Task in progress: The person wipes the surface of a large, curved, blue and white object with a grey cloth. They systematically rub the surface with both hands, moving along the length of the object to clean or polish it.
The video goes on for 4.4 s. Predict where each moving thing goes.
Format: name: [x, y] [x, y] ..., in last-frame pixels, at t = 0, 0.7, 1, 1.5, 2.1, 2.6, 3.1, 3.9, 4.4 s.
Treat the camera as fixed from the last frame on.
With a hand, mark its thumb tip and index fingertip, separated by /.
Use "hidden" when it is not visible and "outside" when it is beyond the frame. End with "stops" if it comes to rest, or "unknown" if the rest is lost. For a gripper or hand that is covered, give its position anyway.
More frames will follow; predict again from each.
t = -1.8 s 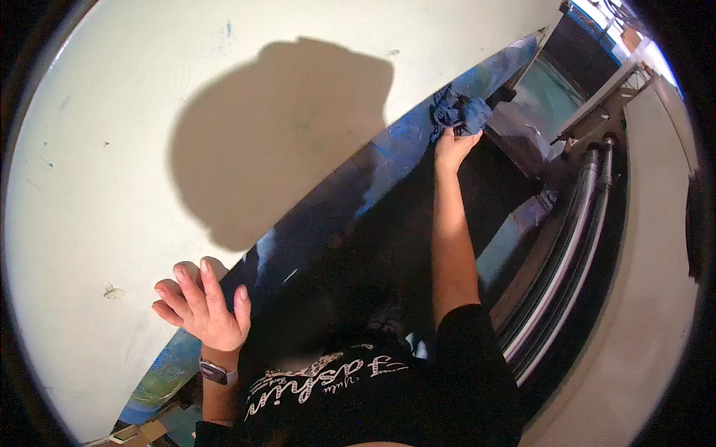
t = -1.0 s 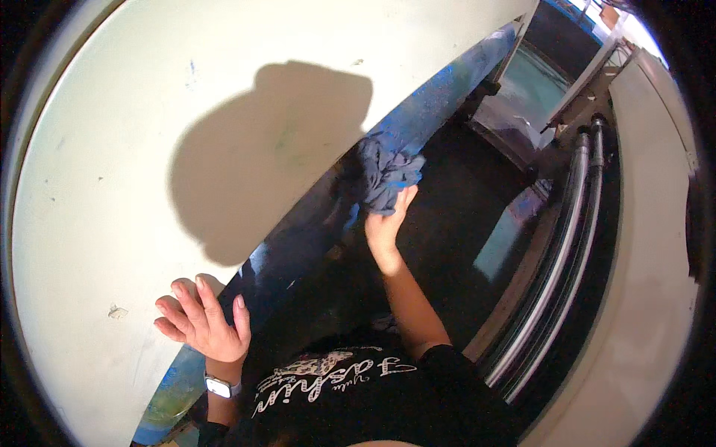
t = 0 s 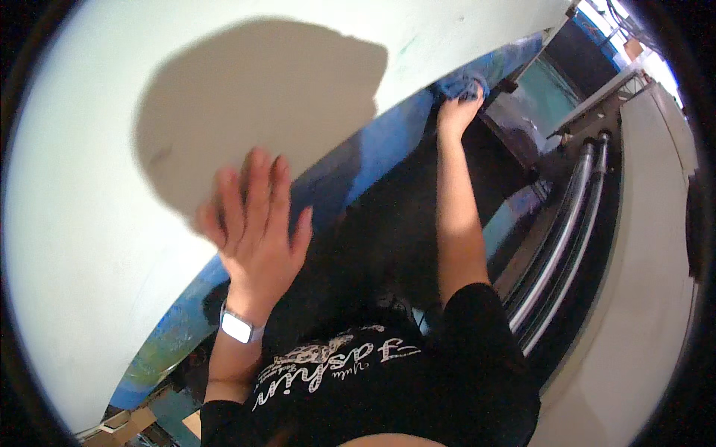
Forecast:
blue-grey cloth: [462, 86] [448, 101] [458, 107] [392, 140] [488, 75] [457, 95] [481, 80] [478, 118] [462, 102]
left hand: [299, 213]/[279, 164] [323, 203]/[312, 158] [314, 224]/[301, 178] [307, 228]/[295, 183] [313, 222]/[303, 174] [308, 223]/[294, 178] [311, 224]/[301, 178] [339, 237]/[334, 188] [325, 216]/[313, 179]
right hand: [455, 91]/[470, 80] [427, 107]/[454, 97] [432, 106]/[472, 97] [387, 141]/[398, 114] [480, 85]/[492, 75] [465, 96]/[463, 77] [478, 93]/[489, 76] [473, 130]/[481, 120] [447, 118]/[462, 107]

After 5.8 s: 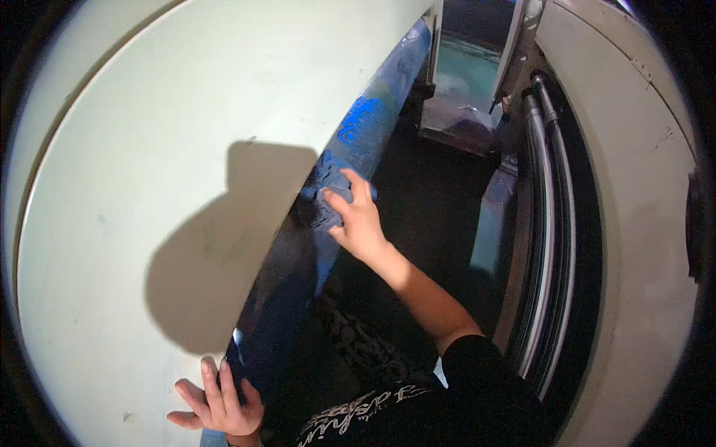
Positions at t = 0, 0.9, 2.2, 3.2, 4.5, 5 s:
blue-grey cloth: [333, 192] [404, 108] [342, 158] [344, 151] [366, 127] [362, 144]
left hand: [235, 381]/[218, 361] [240, 381]/[203, 360] [227, 375]/[196, 352] [231, 377]/[197, 356] [228, 368]/[197, 346] [225, 361]/[195, 339]
right hand: [334, 222]/[325, 190] [402, 119]/[411, 109] [352, 159]/[350, 135] [352, 164]/[353, 139] [365, 151]/[376, 131] [365, 165]/[375, 150]

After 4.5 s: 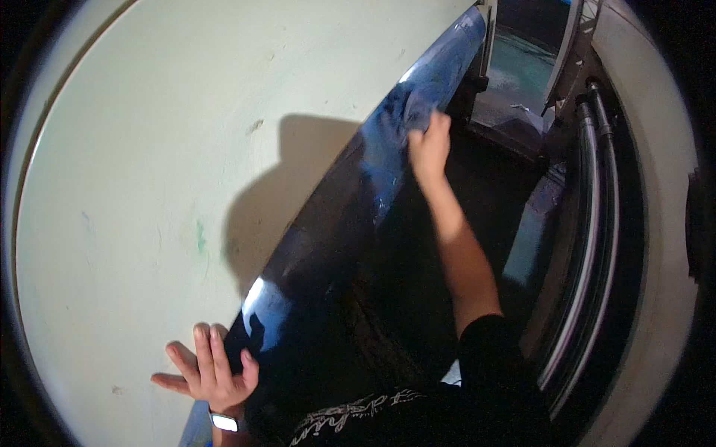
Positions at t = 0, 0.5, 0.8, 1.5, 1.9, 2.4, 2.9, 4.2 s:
blue-grey cloth: [414, 112] [408, 130] [345, 231] [380, 157] [379, 163] [358, 149] [341, 169] [461, 30]
left hand: [239, 352]/[209, 327] [236, 345]/[207, 320] [227, 349]/[197, 325] [219, 344]/[193, 320] [220, 342]/[195, 320] [212, 345]/[190, 322] [211, 346]/[190, 325] [338, 193]/[316, 181]
right hand: [411, 137]/[424, 118] [410, 152]/[422, 137] [353, 245]/[364, 219] [384, 171]/[390, 155] [379, 157]/[384, 140] [369, 160]/[369, 139] [357, 175]/[358, 155] [458, 41]/[464, 35]

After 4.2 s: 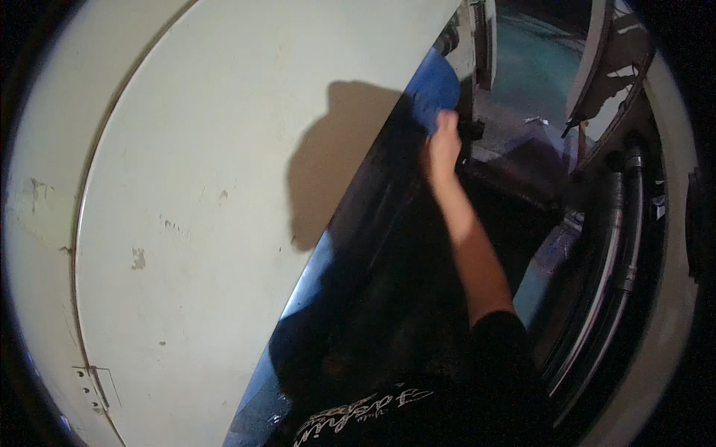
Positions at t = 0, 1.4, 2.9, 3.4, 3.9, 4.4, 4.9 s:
blue-grey cloth: [431, 103] [424, 141] [389, 204] [320, 394] [320, 446] outside outside
left hand: [279, 361]/[262, 349] [309, 362]/[304, 352] [338, 391]/[338, 384] [339, 412]/[346, 400] outside/[308, 439] outside outside
right hand: [424, 131]/[436, 114] [427, 151]/[440, 136] [399, 227]/[400, 209] [312, 389]/[297, 380] [310, 440]/outside outside outside/[333, 440]

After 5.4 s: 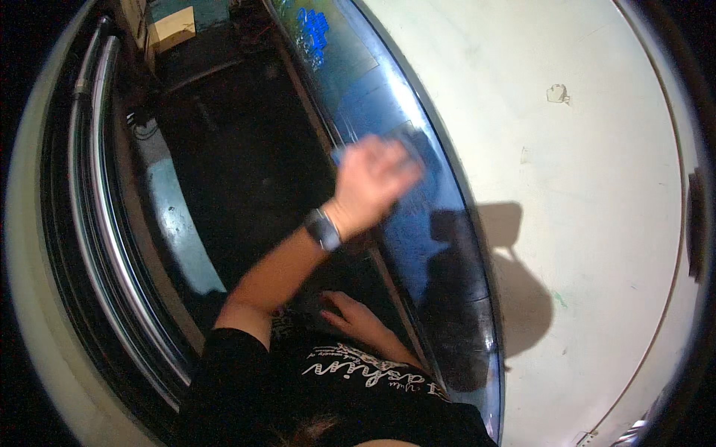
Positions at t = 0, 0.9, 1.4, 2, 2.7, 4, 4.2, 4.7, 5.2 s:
blue-grey cloth: [392, 162] [413, 196] [396, 152] [387, 136] [413, 211] [407, 192] [374, 125] [348, 89] [339, 89]
left hand: [389, 176]/[409, 164] [413, 200]/[437, 191] [406, 161]/[415, 153] [391, 154]/[406, 134] [415, 206]/[426, 189] [404, 197]/[419, 177] [368, 131]/[387, 118] [335, 99]/[346, 81] [334, 92]/[340, 73]
right hand: [325, 314]/[324, 295] [329, 313]/[327, 298] [328, 314]/[329, 299] [330, 310]/[331, 297] [326, 310]/[325, 297] [317, 284]/[316, 272] [317, 265]/[319, 255] [311, 274]/[313, 268] [310, 257]/[311, 250]

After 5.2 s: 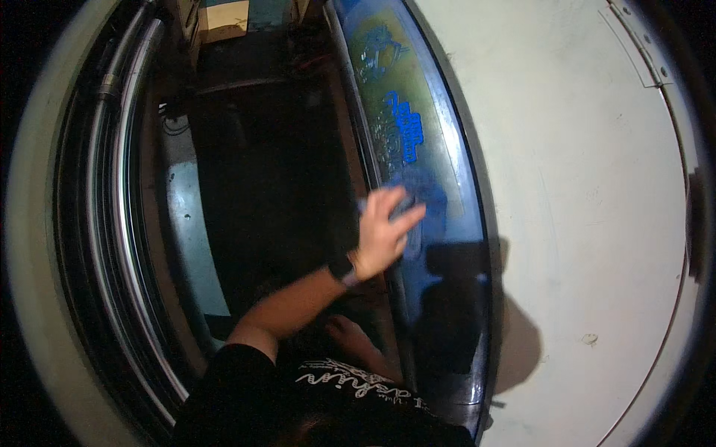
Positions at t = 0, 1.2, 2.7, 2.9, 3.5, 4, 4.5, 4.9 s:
blue-grey cloth: [409, 205] [414, 171] [423, 201] [405, 111] [403, 85] [399, 107] [407, 106] [380, 52]
left hand: [403, 203]/[416, 190] [415, 181]/[426, 169] [422, 234]/[435, 216] [404, 118]/[418, 107] [392, 96]/[408, 90] [395, 110]/[404, 106] [396, 120]/[404, 102] [373, 72]/[386, 47]
right hand: [330, 326]/[331, 318] [323, 310]/[326, 304] [308, 320]/[309, 313] [304, 303]/[306, 296] [298, 297]/[301, 291] [297, 288]/[299, 285] [296, 294]/[296, 285] [295, 278]/[297, 275]

